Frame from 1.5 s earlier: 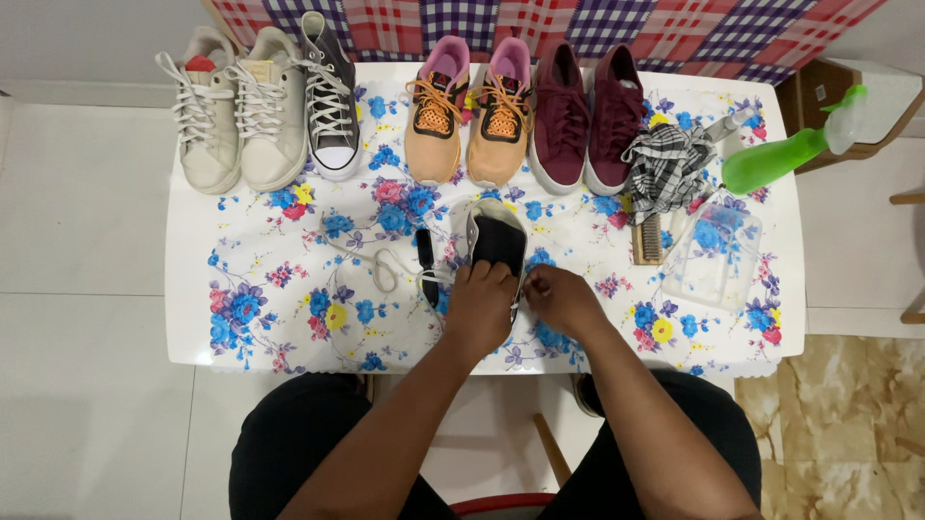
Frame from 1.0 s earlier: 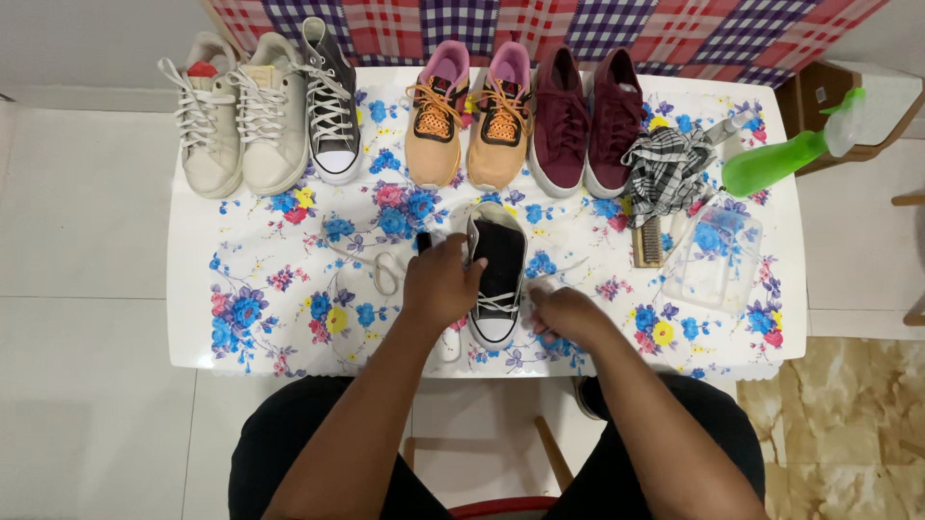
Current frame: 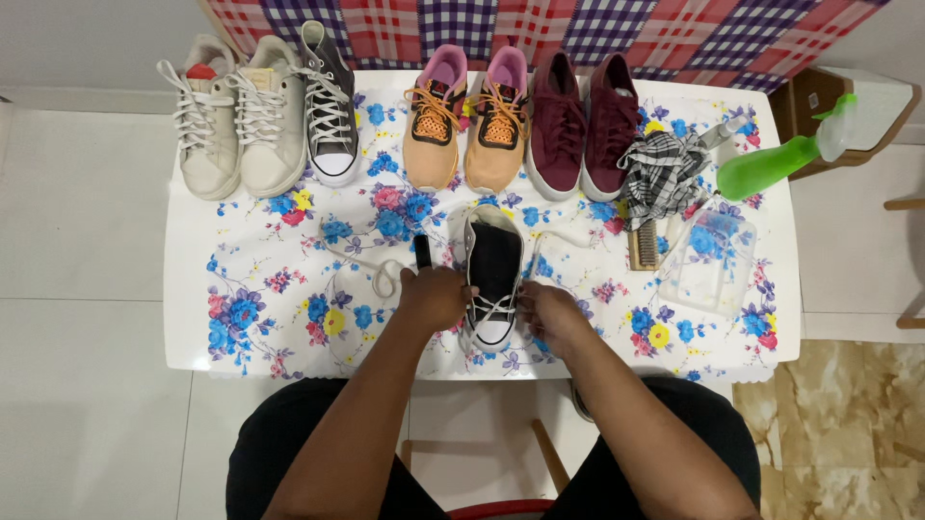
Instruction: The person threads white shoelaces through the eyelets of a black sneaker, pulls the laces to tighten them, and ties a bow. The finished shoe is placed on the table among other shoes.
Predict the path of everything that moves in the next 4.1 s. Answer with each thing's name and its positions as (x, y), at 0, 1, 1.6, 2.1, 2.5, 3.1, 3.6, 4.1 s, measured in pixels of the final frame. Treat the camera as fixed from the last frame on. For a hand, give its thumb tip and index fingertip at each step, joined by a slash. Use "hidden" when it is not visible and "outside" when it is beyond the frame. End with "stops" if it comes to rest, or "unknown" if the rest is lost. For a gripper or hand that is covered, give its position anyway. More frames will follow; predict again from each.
left hand: (475, 285)/(462, 292) (442, 273)/(435, 264) (477, 279)/(456, 286) (445, 293)/(442, 287) (463, 249)/(460, 250) (474, 267)/(458, 265) (465, 285)/(459, 284) (461, 285)/(461, 283)
right hand: (523, 285)/(517, 293) (621, 233)/(619, 240) (526, 286)/(533, 285) (548, 287)/(544, 276) (578, 239)/(574, 231) (568, 271)/(570, 258) (532, 300)/(523, 297) (544, 287)/(535, 283)

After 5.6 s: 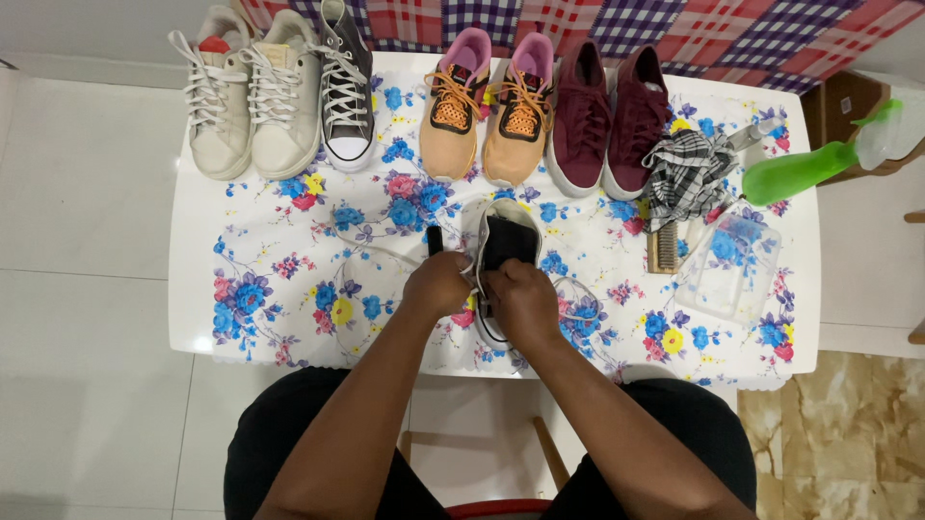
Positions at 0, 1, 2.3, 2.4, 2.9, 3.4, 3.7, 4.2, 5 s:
left hand: (466, 281)/(467, 266) (404, 243)/(387, 228) (459, 245)/(443, 257) (472, 265)/(465, 275) (435, 238)/(438, 244) (437, 267)/(426, 281) (445, 278)/(432, 282) (438, 263)/(418, 260) (226, 153)/(176, 119)
right hand: (491, 282)/(487, 280) (519, 264)/(506, 254) (537, 244)/(532, 247) (538, 244)/(532, 243) (542, 243)/(537, 247) stops

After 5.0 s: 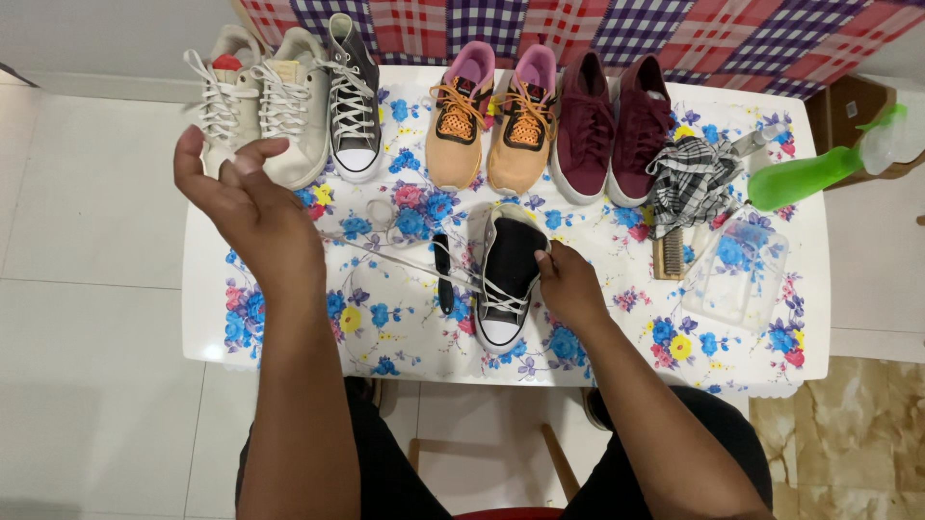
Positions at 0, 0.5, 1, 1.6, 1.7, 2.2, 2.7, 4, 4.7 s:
white shoelace: (488, 293) (509, 301) (516, 298) (515, 305) (516, 304) (522, 307) (528, 302) (505, 302) (504, 302)
left hand: (240, 166)/(194, 134) (495, 265)/(523, 257) (516, 267)/(528, 257) (518, 274)/(516, 268) (512, 285)/(518, 282) (521, 284)/(510, 296) (531, 285)/(515, 307) (466, 247)/(471, 259) (486, 257)/(480, 252)
right hand: (545, 253)/(541, 259) (535, 275)/(547, 274) (546, 252)/(537, 266) (529, 295)/(537, 293) (531, 292)/(538, 286) (539, 297)/(534, 290) (541, 298)/(535, 288) (626, 234)/(610, 230) (571, 259)/(564, 262)

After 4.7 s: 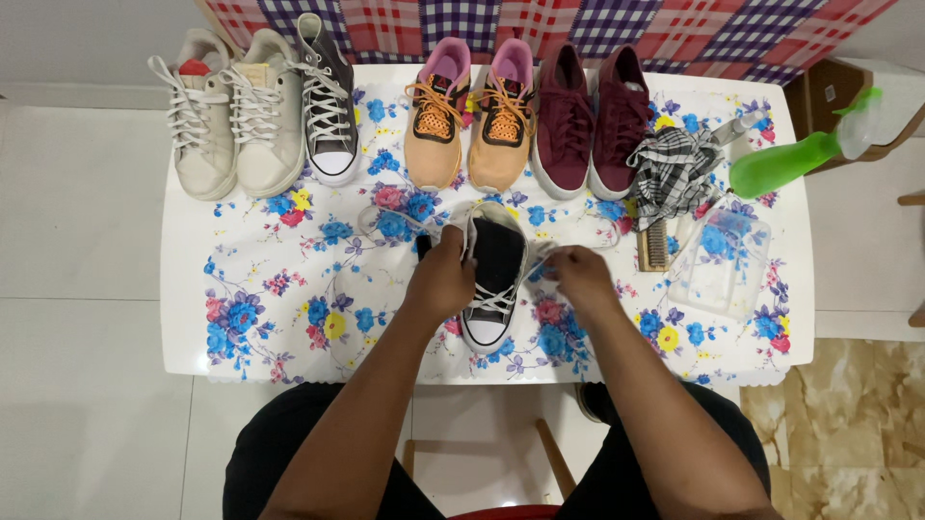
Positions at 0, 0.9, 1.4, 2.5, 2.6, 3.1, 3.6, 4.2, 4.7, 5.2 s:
black high-top sneaker: (491, 282) (495, 300) stops
white shoelace: (491, 300) (498, 316) (498, 317) (499, 319) (499, 318) (494, 316) (487, 315) (484, 316) stops
left hand: (470, 256)/(464, 251) (444, 275)/(445, 278) (467, 256)/(456, 254) (466, 288)/(462, 291) (466, 294)/(461, 296) (467, 288)/(467, 288) (467, 293)/(466, 298) (465, 291)/(467, 301) (467, 291)/(467, 300) (443, 287)/(451, 258)
right hand: (556, 255)/(551, 257) (571, 257)/(566, 260) (579, 275)/(597, 281) (584, 246)/(586, 245) (562, 248)/(566, 245) (505, 296)/(488, 268) (490, 296)/(485, 289) (489, 294)/(492, 287) (486, 296)/(488, 292) (482, 300)/(475, 295)

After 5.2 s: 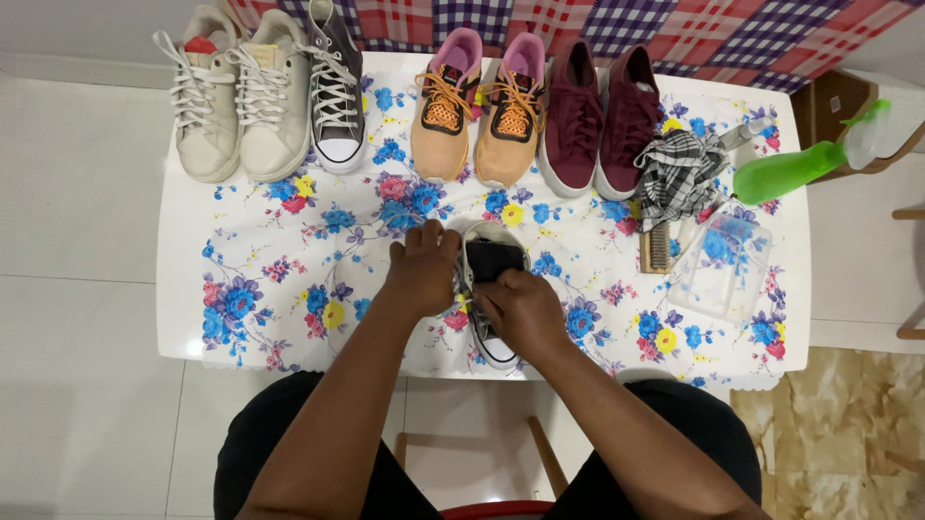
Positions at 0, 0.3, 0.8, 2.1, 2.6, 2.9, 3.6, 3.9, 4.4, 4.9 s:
white shoelace: (481, 312) (483, 314) (492, 308) (496, 307) (493, 301) (494, 302) (494, 303) (490, 300) (492, 302) (515, 300)
left hand: (444, 281)/(453, 251) (473, 293)/(464, 282) (430, 246)/(436, 247) (435, 261)/(434, 276) (435, 251)/(429, 252) (425, 251)/(425, 247) (400, 215)/(406, 212) (329, 147)/(346, 145) (418, 176)/(429, 176) (513, 284)/(519, 279)
right hand: (483, 295)/(477, 290) (483, 293)/(478, 290) (508, 266)/(506, 264) (517, 272)/(518, 266) (520, 271)/(522, 270) (521, 271)/(523, 268) (519, 272)/(522, 266) (516, 271)/(521, 262) (524, 290)/(531, 276) (527, 281)/(526, 280)

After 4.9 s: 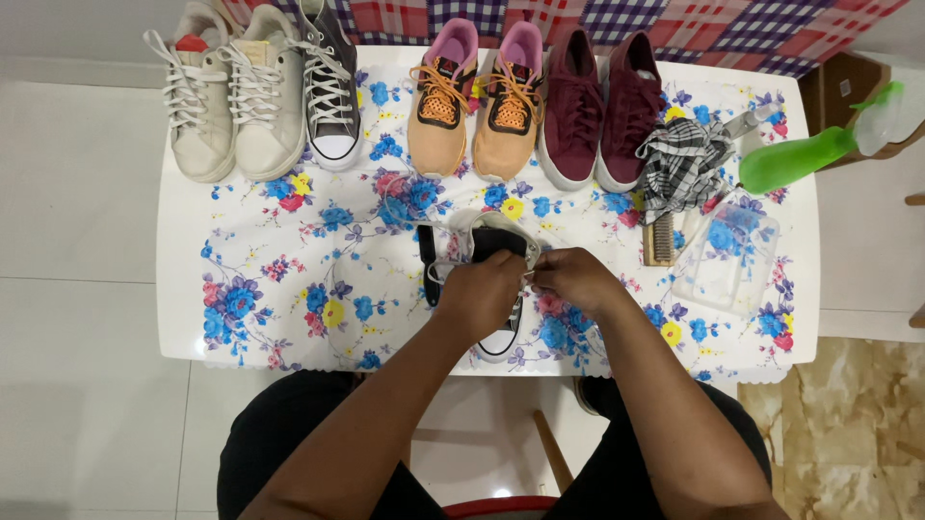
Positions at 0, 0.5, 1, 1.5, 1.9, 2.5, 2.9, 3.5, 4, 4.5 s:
white shoelace: (516, 296) (514, 302) (514, 302) (515, 300) (520, 295) (500, 301) (499, 298) (499, 298) (500, 296) (498, 289)
left hand: (514, 280)/(519, 275) (499, 281)/(508, 275) (508, 277)/(506, 279) (513, 283)/(510, 283) (517, 282)/(514, 280) (485, 243)/(478, 212) (478, 249)/(482, 211) (469, 275)/(464, 255) (461, 274)/(463, 278) (440, 266)/(449, 269)
right hand: (528, 276)/(528, 275) (532, 275)/(531, 276) (532, 276)/(531, 277) (530, 277)/(533, 280) (539, 277)/(535, 273) (533, 267)/(526, 287) (615, 213)/(606, 212) (605, 207)/(596, 206) (601, 209)/(592, 209) (616, 219)/(607, 219)

